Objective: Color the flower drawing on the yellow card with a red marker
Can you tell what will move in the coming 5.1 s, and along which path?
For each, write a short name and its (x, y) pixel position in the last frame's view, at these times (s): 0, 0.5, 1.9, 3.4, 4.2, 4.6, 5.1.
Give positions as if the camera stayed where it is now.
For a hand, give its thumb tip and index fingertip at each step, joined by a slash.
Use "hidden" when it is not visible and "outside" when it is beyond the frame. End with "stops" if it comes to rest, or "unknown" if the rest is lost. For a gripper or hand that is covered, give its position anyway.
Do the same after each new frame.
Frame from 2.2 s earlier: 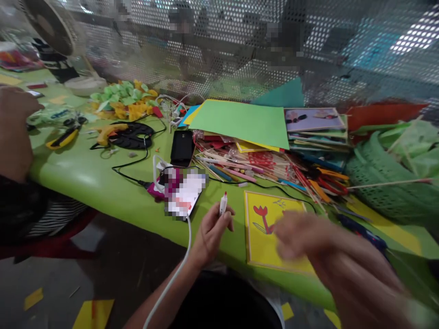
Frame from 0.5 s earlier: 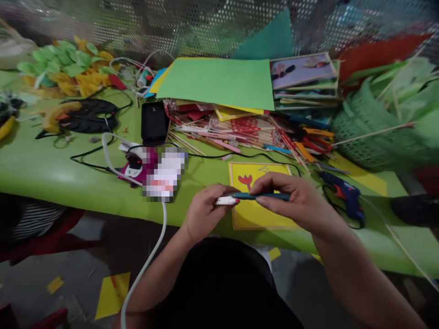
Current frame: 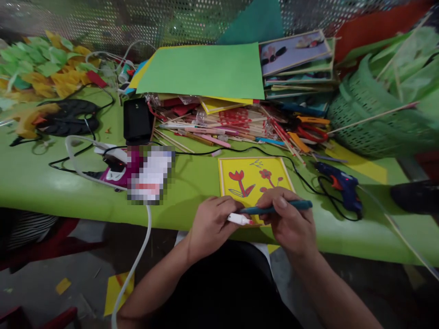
white marker with red ends: (239, 219) (228, 234) (228, 234) (213, 223) (218, 226) (212, 223) (206, 206)
teal pen: (276, 208) (278, 197) (276, 198) (308, 194) (326, 199) (334, 197) (288, 215)
left hand: (241, 213)/(241, 218) (237, 223)/(233, 222) (235, 223)/(234, 221) (229, 216)/(235, 209) (227, 217)/(236, 211) (224, 214)/(234, 203) (222, 204)/(222, 202)
right hand: (278, 192)/(269, 206) (263, 195)/(266, 196) (264, 197)/(269, 199) (295, 188)/(300, 189) (310, 192)/(315, 197) (317, 192)/(323, 193) (288, 213)/(283, 209)

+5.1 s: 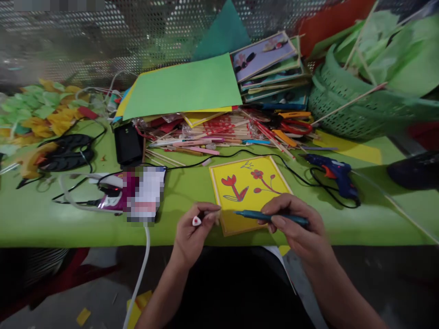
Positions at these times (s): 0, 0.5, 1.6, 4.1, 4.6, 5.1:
white marker with red ends: (197, 220) (193, 224) (177, 207) (282, 192) (287, 187) (313, 189)
teal pen: (272, 218) (253, 220) (208, 154) (188, 162) stops
left hand: (212, 215)/(214, 213) (212, 215)/(218, 213) (181, 209)/(190, 207) unknown
right hand: (274, 215)/(269, 211) (249, 221)/(247, 218) (199, 157)/(198, 155) (281, 188)/(262, 189) (289, 182)/(270, 185) (308, 184)/(299, 182)

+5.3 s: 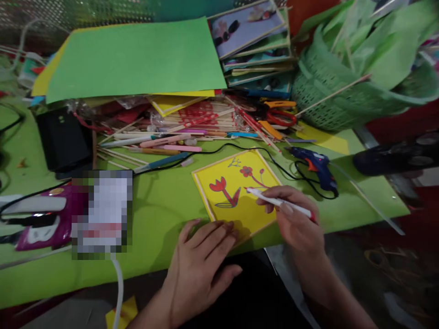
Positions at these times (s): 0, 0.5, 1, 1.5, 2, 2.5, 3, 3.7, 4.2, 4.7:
white marker with red ends: (281, 204) (251, 214) (248, 214) (248, 214) (250, 215) stops
right hand: (277, 202)/(268, 195) (242, 213)/(242, 211) (239, 213)/(239, 211) (239, 214)/(238, 212) (240, 214)/(239, 212) (241, 213)/(240, 211) stops

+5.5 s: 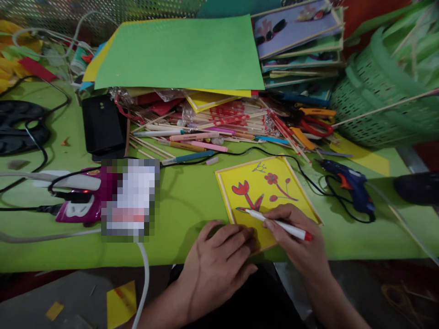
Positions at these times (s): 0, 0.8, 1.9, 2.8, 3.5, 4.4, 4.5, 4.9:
white marker with red ends: (277, 224) (285, 226) (286, 226) (289, 226) (287, 225) (277, 224) stops
right hand: (267, 220)/(266, 219) (273, 219)/(274, 223) (274, 219)/(275, 222) (276, 218)/(277, 222) (274, 218)/(275, 222) (267, 218)/(267, 220) stops

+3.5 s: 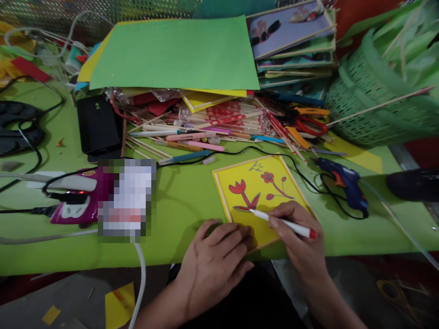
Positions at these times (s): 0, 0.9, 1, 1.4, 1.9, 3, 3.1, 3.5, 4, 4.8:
white marker with red ends: (283, 223) (273, 221) (273, 221) (273, 222) (270, 222) (278, 223) (275, 222) (276, 223) (283, 222) (284, 224)
right hand: (270, 216)/(272, 220) (263, 217)/(263, 218) (262, 217)/(262, 217) (262, 219)/(262, 217) (259, 219)/(259, 218) (265, 217)/(266, 220) (263, 217)/(264, 220) (264, 218)/(264, 220) (271, 216)/(272, 219) (271, 217)/(272, 221)

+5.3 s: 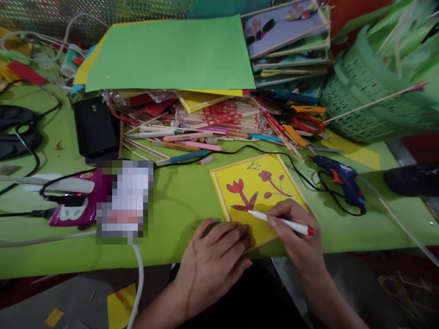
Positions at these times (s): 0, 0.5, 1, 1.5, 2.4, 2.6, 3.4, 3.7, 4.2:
white marker with red ends: (281, 222) (282, 222) (279, 222) (288, 222) (313, 210) (311, 212) (342, 132) (340, 122) (371, 127)
yellow card with flower drawing: (258, 199) (258, 199) (258, 199) (258, 199) (251, 195) (249, 196) (257, 186) (264, 167) (276, 165)
left hand: (251, 257)/(253, 241) (251, 257)/(253, 242) (251, 257)/(253, 243) (250, 257)/(253, 244) (231, 168)/(225, 157) (233, 165)/(226, 157) (252, 142)/(242, 140) (253, 125)/(240, 127) (246, 121)/(257, 136)
right hand: (268, 214)/(270, 219) (270, 214)/(271, 219) (268, 214)/(269, 219) (276, 214)/(278, 217) (313, 207)/(309, 204) (312, 209)/(308, 205) (365, 127)/(350, 128) (329, 119)/(326, 110) (344, 128)/(361, 117)

